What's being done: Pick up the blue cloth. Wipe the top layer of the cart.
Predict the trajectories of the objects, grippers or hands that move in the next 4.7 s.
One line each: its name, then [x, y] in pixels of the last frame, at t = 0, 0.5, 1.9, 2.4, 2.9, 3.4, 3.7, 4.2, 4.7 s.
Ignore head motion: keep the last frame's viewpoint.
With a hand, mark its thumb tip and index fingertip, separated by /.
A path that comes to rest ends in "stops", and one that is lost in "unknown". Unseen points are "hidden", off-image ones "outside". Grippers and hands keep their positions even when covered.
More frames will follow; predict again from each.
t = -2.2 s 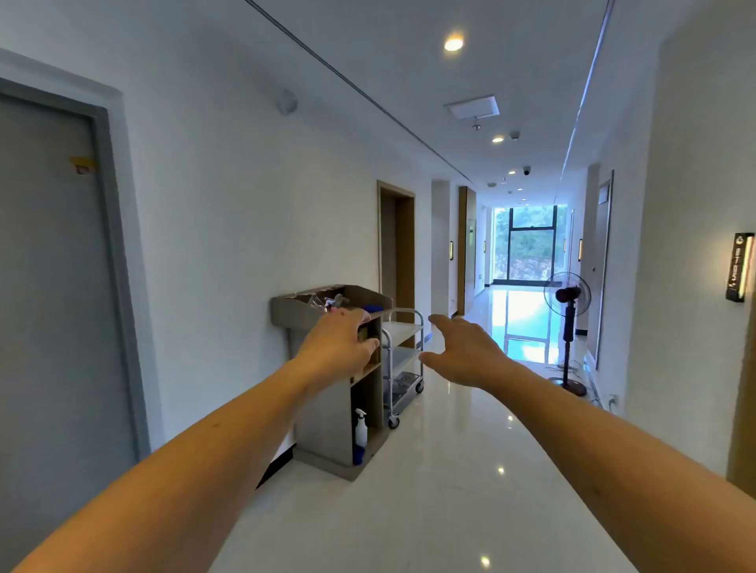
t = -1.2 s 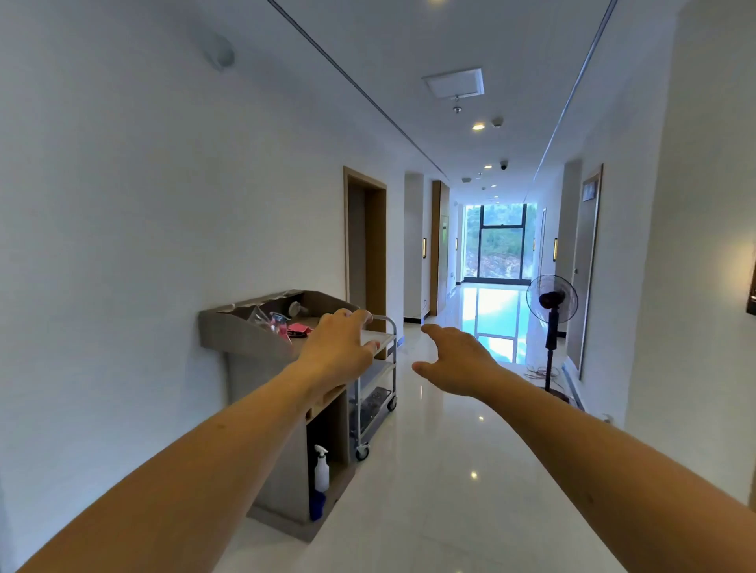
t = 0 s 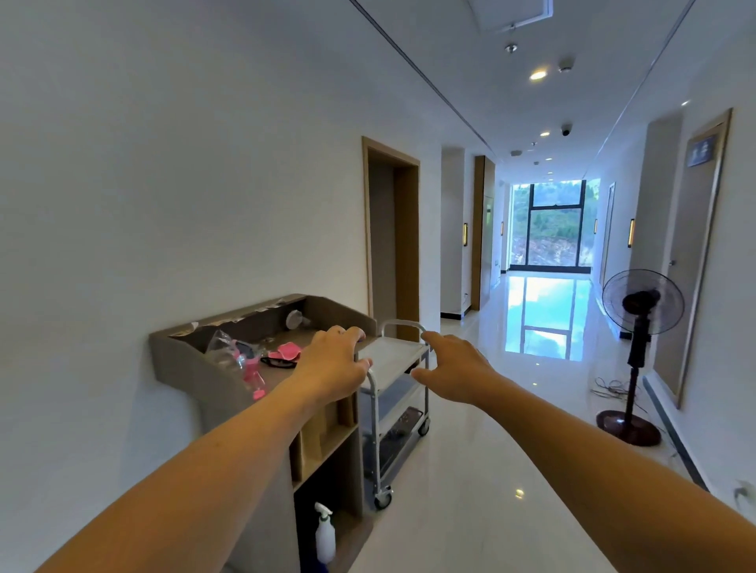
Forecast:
blue cloth: [340, 339] [340, 339] [340, 339] [340, 339] [339, 340] [339, 342] [340, 343] [374, 317] [443, 310]
left hand: [373, 358]/[365, 332] [363, 323]/[359, 308] [363, 299]/[359, 293] [334, 312]/[329, 306] [324, 325]/[320, 320] [323, 328]/[319, 323] [324, 321]/[319, 318] [352, 302]/[349, 298] [423, 295]/[421, 290]
right hand: [407, 368]/[419, 336] [385, 333]/[394, 312] [372, 304]/[375, 294] [345, 321]/[346, 312] [325, 340]/[331, 336] [324, 339]/[331, 340] [326, 339]/[332, 340] [361, 310]/[368, 310] [430, 303]/[440, 300]

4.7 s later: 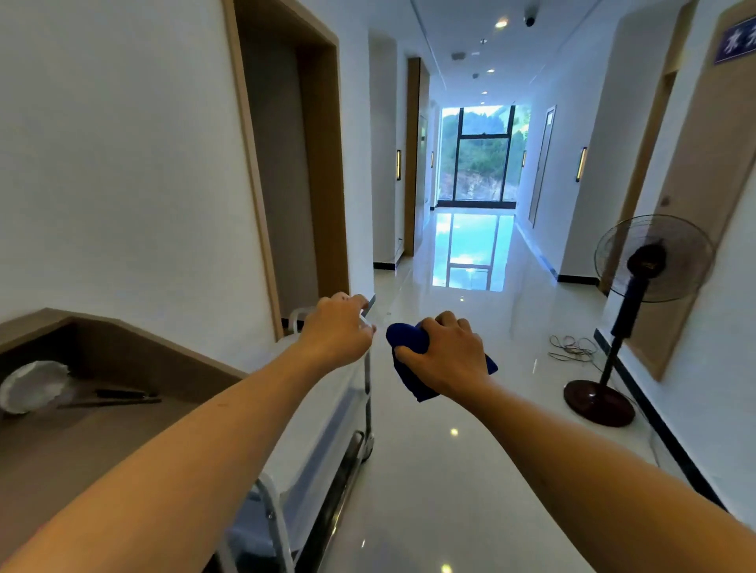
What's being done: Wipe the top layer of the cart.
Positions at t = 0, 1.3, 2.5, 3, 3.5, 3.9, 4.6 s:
blue cloth: [430, 359] [397, 298] [277, 403] [286, 449] [246, 450] [201, 443] [272, 432]
left hand: [376, 323]/[367, 303] [365, 289]/[360, 281] [247, 411]/[232, 414] [264, 454]/[239, 455] [247, 459]/[224, 471] [259, 456]/[234, 464] [257, 454]/[231, 462]
right hand: [398, 346]/[419, 329] [376, 286]/[387, 282] [263, 401]/[262, 402] [299, 455]/[275, 457] [243, 455]/[228, 456] [196, 452]/[181, 452] [263, 441]/[253, 432]

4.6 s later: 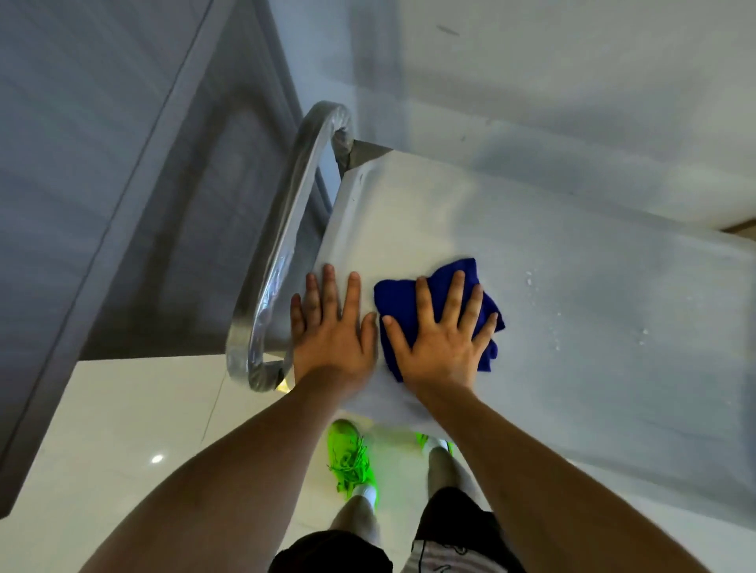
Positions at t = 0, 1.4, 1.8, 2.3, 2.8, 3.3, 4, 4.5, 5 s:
blue cloth: [437, 317] [542, 300] [540, 406] [647, 327] [691, 272] [721, 439] outside [740, 261] [613, 244]
left hand: [368, 314]/[347, 273] [476, 300]/[458, 254] [473, 300]/[461, 258] [578, 311]/[594, 276] [627, 351]/[618, 295] [624, 349]/[617, 299] [653, 368]/[684, 313] [662, 347]/[652, 298] [500, 309]/[467, 289]
right hand: [390, 318]/[424, 283] [503, 290]/[535, 266] [502, 391]/[537, 367] [608, 312]/[634, 286] [660, 258]/[685, 239] [693, 412]/[717, 395] [727, 287]/[751, 270] [707, 235]/[742, 225] [572, 221]/[614, 203]

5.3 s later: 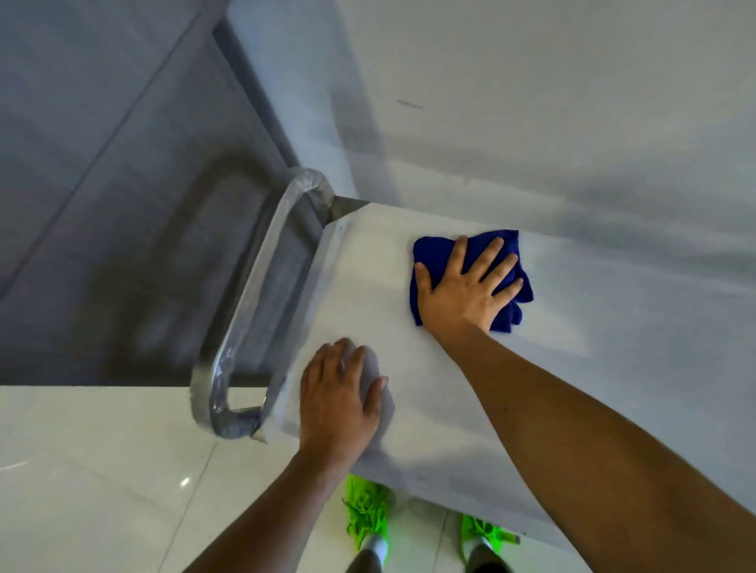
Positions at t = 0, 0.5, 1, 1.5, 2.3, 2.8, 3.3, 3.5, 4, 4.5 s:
blue cloth: [470, 280] [366, 293] [485, 344] [709, 397] [580, 420] [361, 363] [366, 434] [436, 461] [740, 557] outside
left hand: [381, 379]/[361, 351] [379, 395]/[362, 345] [401, 397]/[385, 340] [616, 446]/[601, 394] [441, 442]/[435, 399] [293, 471]/[290, 432] [293, 471]/[298, 434] [351, 475]/[357, 439] [588, 506]/[590, 461] [615, 453]/[594, 421]
right hand: [422, 264]/[468, 241] [323, 292]/[359, 259] [443, 332]/[482, 304] [668, 372]/[711, 352] [531, 391]/[583, 369] [313, 364]/[348, 322] [319, 439]/[354, 385] [391, 462]/[428, 410] [696, 526]/[746, 498] [723, 388]/outside

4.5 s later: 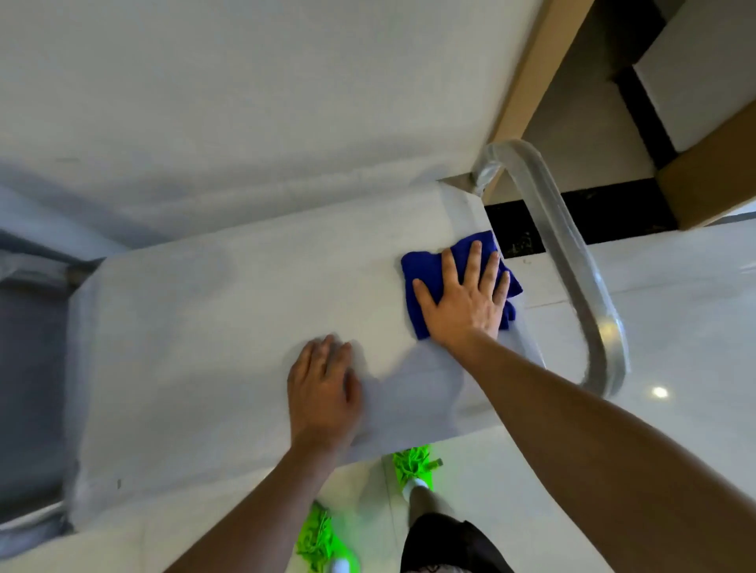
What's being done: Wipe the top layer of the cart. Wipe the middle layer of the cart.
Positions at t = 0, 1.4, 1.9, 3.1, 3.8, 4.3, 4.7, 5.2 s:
blue cloth: [459, 284] [202, 543] [242, 484] [246, 411] [216, 334] [220, 350] [273, 410] [313, 394]
left hand: [349, 370]/[345, 352] outside [197, 551]/[179, 532] [197, 441]/[181, 428] [199, 423]/[194, 406] [199, 425]/[202, 414] [207, 429]/[202, 421] [264, 399]/[265, 392]
right hand: [419, 280]/[451, 252] [219, 568]/[186, 543] [258, 500]/[230, 480] [208, 431]/[213, 390] [183, 351]/[194, 316] [186, 370]/[194, 334] [235, 428]/[243, 389] [277, 407]/[290, 369]

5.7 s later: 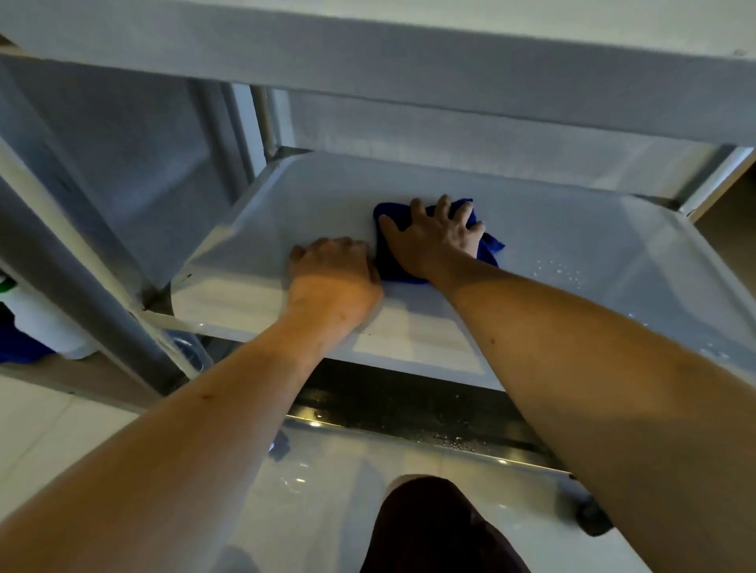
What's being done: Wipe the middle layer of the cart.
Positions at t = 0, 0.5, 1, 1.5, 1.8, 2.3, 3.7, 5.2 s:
blue cloth: [432, 240] [422, 188] [441, 248] [529, 335] [554, 336] [556, 267] [596, 326] [668, 255]
left hand: [367, 257]/[360, 269] [375, 249]/[367, 262] [378, 250]/[366, 270] [373, 257]/[357, 267] [479, 277]/[473, 268] [500, 265]/[494, 249] [490, 282]/[480, 278] [588, 300]/[559, 290]
right hand: [386, 217]/[421, 203] [383, 171]/[416, 168] [397, 226]/[430, 206] [476, 297]/[513, 268] [504, 295]/[540, 270] [512, 237]/[541, 224] [548, 286]/[588, 260] [630, 225]/[660, 220]

